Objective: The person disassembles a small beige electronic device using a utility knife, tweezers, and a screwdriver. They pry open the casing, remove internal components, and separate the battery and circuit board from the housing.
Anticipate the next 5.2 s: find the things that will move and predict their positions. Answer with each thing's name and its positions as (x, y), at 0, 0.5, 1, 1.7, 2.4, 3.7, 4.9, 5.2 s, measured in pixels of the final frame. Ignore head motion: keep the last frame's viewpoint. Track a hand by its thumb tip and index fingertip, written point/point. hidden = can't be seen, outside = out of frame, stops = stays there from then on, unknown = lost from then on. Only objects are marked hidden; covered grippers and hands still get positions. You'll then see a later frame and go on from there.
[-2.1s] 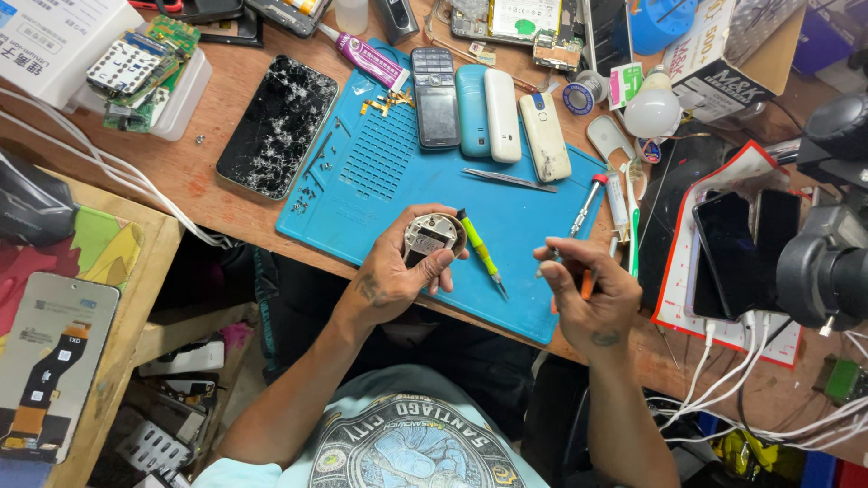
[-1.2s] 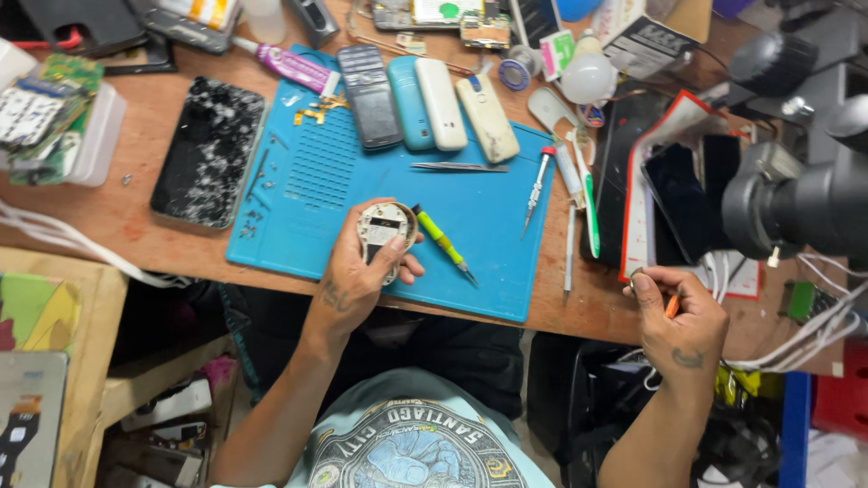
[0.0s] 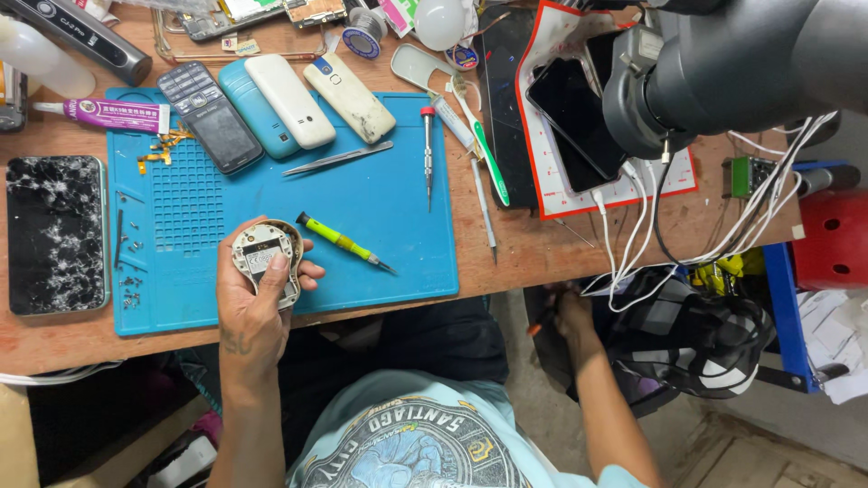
small beige electronic device: (267, 258) (277, 259) (279, 274) (288, 269) (299, 264) (304, 261) stops
orange and black utility knife: (541, 320) (535, 327) (445, 195) (456, 229) stops
silver screwdriver with red cap: (429, 153) (429, 153) (429, 153) (422, 152) (282, 237) (261, 210) stops
yellow-green screwdriver: (345, 243) (345, 243) (345, 243) (345, 243) (345, 243) (335, 224) (325, 223) (327, 224)
left hand: (282, 255)/(268, 221) (262, 252)/(263, 211) (308, 275)/(266, 240) (314, 271)/(275, 239) (324, 268)/(286, 238) (333, 264)/(289, 236) stops
right hand: (550, 267)/(548, 260) (505, 339)/(494, 313) (427, 186)/(438, 152) (407, 158)/(410, 147) (320, 235)/(299, 189) (335, 232)/(342, 201) (318, 234)/(322, 210) (311, 235)/(324, 214)

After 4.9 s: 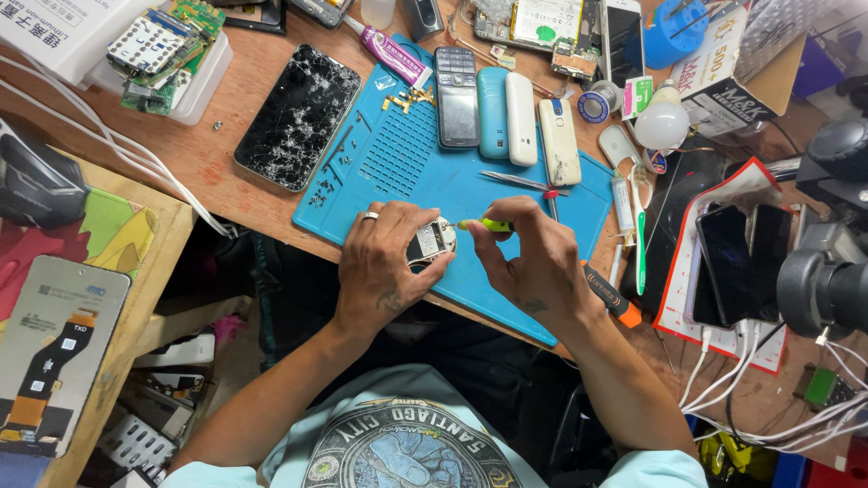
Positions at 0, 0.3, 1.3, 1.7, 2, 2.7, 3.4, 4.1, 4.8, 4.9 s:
small beige electronic device: (431, 241) (432, 242) (430, 244) (430, 245) (430, 244) (429, 244) (428, 243) (406, 238) (424, 240) (425, 241)
yellow-green screwdriver: (491, 225) (490, 227) (486, 216) (490, 227) (489, 229) (484, 238) (480, 237) (491, 251) (489, 282) (490, 283)
left hand: (449, 258)/(433, 216) (451, 258)/(435, 215) (449, 257)/(434, 217) (447, 260)/(434, 216) (449, 257)/(434, 215) (446, 257)/(433, 214) (447, 256)/(432, 213) (412, 236)/(394, 199) (435, 252)/(422, 239) (435, 252)/(423, 239)
right hand: (469, 229)/(493, 214) (462, 227)/(489, 217) (459, 238)/(488, 203) (469, 240)/(482, 208) (474, 248)/(478, 205) (478, 253)/(480, 218) (475, 251)/(483, 217) (494, 270)/(522, 261) (494, 299)/(517, 292) (492, 300)/(515, 293)

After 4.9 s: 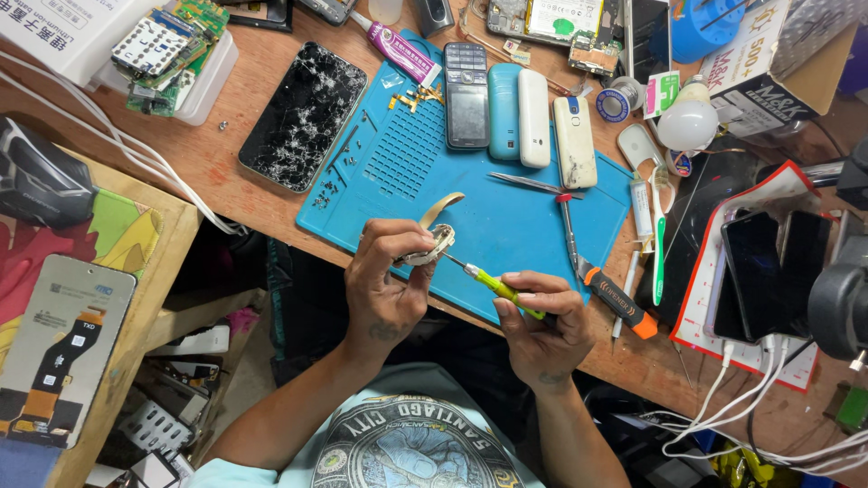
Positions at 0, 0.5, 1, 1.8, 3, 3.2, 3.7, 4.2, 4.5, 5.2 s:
small beige electronic device: (430, 244) (427, 242) (425, 238) (426, 238) (428, 231) (428, 229) (431, 231) (441, 241) (451, 245) (453, 247)
yellow-green screwdriver: (498, 287) (490, 286) (479, 288) (486, 290) (492, 278) (490, 274) (486, 250) (486, 247) (494, 239) (494, 238)
left hand: (441, 255)/(428, 242) (437, 250)/(423, 237) (431, 244)/(422, 233) (433, 244)/(426, 232) (437, 235)/(427, 225) (438, 235)/(428, 227) (445, 236)/(425, 230) (452, 249)/(436, 240) (468, 263)/(451, 246) (455, 262)/(450, 253)
right hand: (500, 305)/(523, 299) (490, 302)/(508, 294) (471, 298)/(487, 286) (469, 300)/(497, 272) (480, 281)/(492, 255) (476, 280)/(487, 257) (480, 272)/(485, 249) (462, 254)/(456, 252) (468, 257)/(467, 257) (469, 261)/(469, 261)

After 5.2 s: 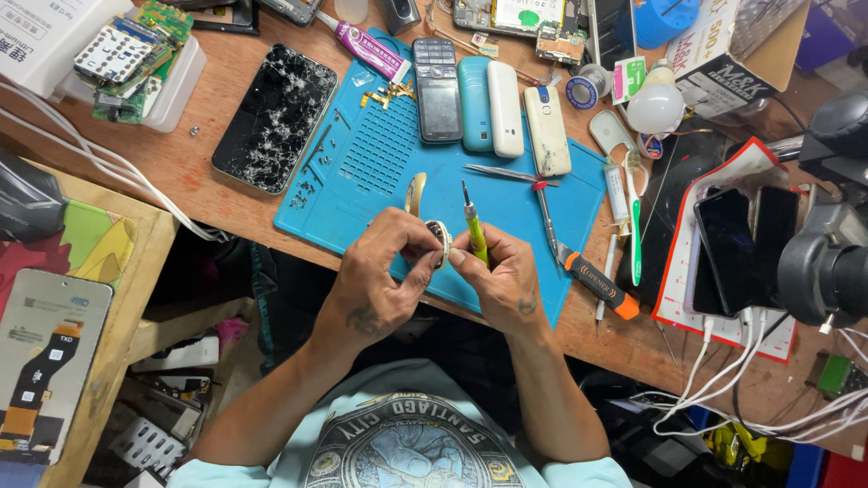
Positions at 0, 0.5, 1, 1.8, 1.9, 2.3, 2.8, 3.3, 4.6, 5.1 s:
small beige electronic device: (435, 241) (430, 239) (429, 240) (428, 239) (429, 238) (423, 238) (426, 240) (427, 239) (390, 230) (412, 232)
yellow-green screwdriver: (476, 230) (468, 224) (463, 224) (461, 223) (461, 222) (455, 229) (462, 224) (468, 217) (361, 139) (446, 148)
left hand: (438, 255)/(432, 246) (433, 247)/(416, 250) (439, 247)/(423, 243) (430, 253)/(428, 244) (429, 255)/(426, 246) (428, 248)/(413, 246) (412, 234)/(404, 246) (340, 216)/(330, 216) (360, 239)/(358, 218) (371, 238)/(374, 225)
right hand: (453, 254)/(454, 255) (444, 251)/(445, 255) (445, 248)/(445, 254) (445, 247)/(442, 252) (444, 247)/(441, 252) (437, 251)/(440, 256) (442, 245)/(443, 249) (450, 240)/(448, 246) (372, 157)/(383, 151) (435, 163)/(437, 159)

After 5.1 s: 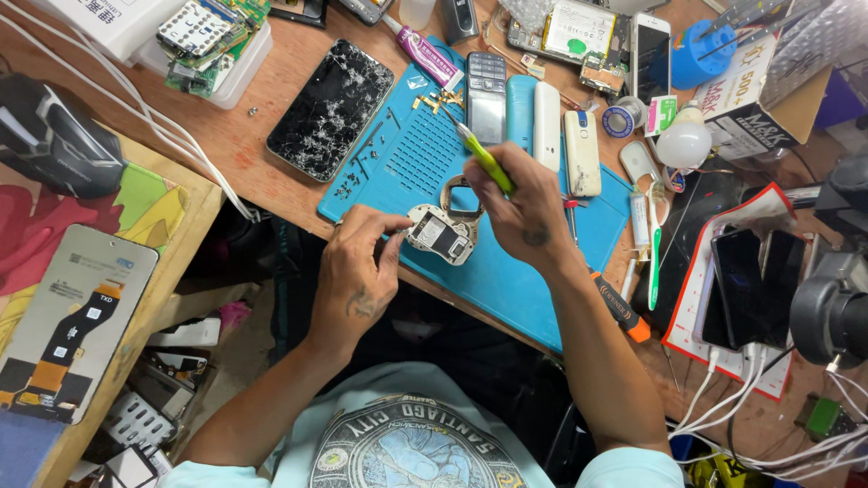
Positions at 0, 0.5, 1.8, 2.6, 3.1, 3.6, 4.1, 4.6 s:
small beige electronic device: (439, 235) (440, 231) (444, 240) (446, 242) (448, 244) (424, 225) (417, 208) (421, 212)
yellow-green screwdriver: (483, 157) (523, 252) (560, 290) (568, 287) (571, 285) (557, 257) (562, 239) (562, 239)
metal tweezers: (575, 202) (575, 202) (575, 202) (575, 202) (575, 202) (575, 202) (530, 184) (475, 202)
left hand: (399, 236)/(404, 223) (429, 254)/(413, 198) (443, 252)/(439, 236) (440, 256)/(439, 239) (445, 257)/(446, 243) (421, 229)/(414, 212) (420, 206)/(410, 184) (420, 207)/(410, 179)
right hand: (471, 171)/(472, 167) (493, 240)/(493, 220) (486, 280)/(488, 259) (482, 283)/(484, 259) (484, 286)/(489, 259) (495, 261)/(504, 245) (534, 202)/(541, 183) (481, 230)/(477, 206)

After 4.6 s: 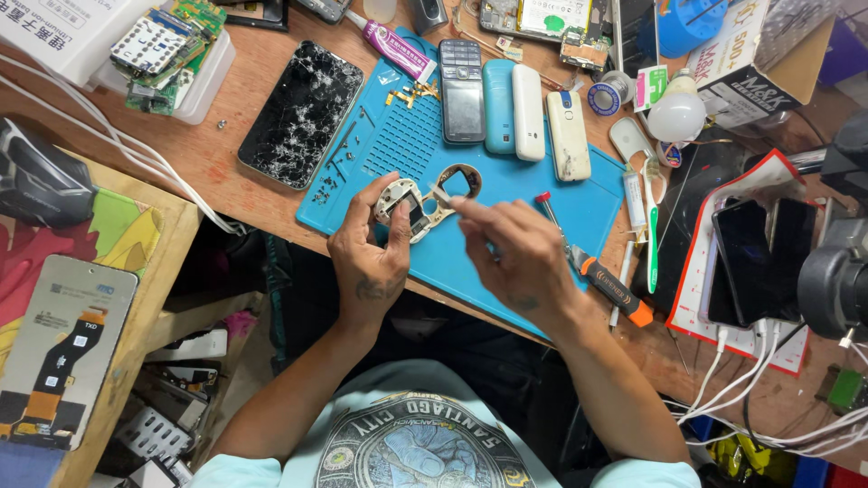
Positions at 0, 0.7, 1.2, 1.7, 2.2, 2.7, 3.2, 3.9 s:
small beige electronic device: (408, 210) (409, 213) (410, 215) (406, 214) (408, 218) (404, 217) (432, 221) (466, 202)
metal tweezers: (448, 201) (427, 208) (427, 214) (432, 196) (420, 204) (497, 206) (544, 202) (544, 202)
left hand: (406, 206)/(394, 178) (411, 212)/(399, 186) (412, 216)/(398, 187) (403, 209)/(387, 184) (408, 214)/(395, 192) (401, 209)/(387, 182) (424, 216)/(419, 185) (488, 228)/(454, 171)
right hand: (470, 224)/(463, 200) (444, 238)/(431, 208) (444, 236)/(428, 212) (456, 226)/(450, 200) (442, 235)/(429, 207) (509, 223)/(515, 210) (456, 278)/(479, 219) (487, 251)/(486, 231)

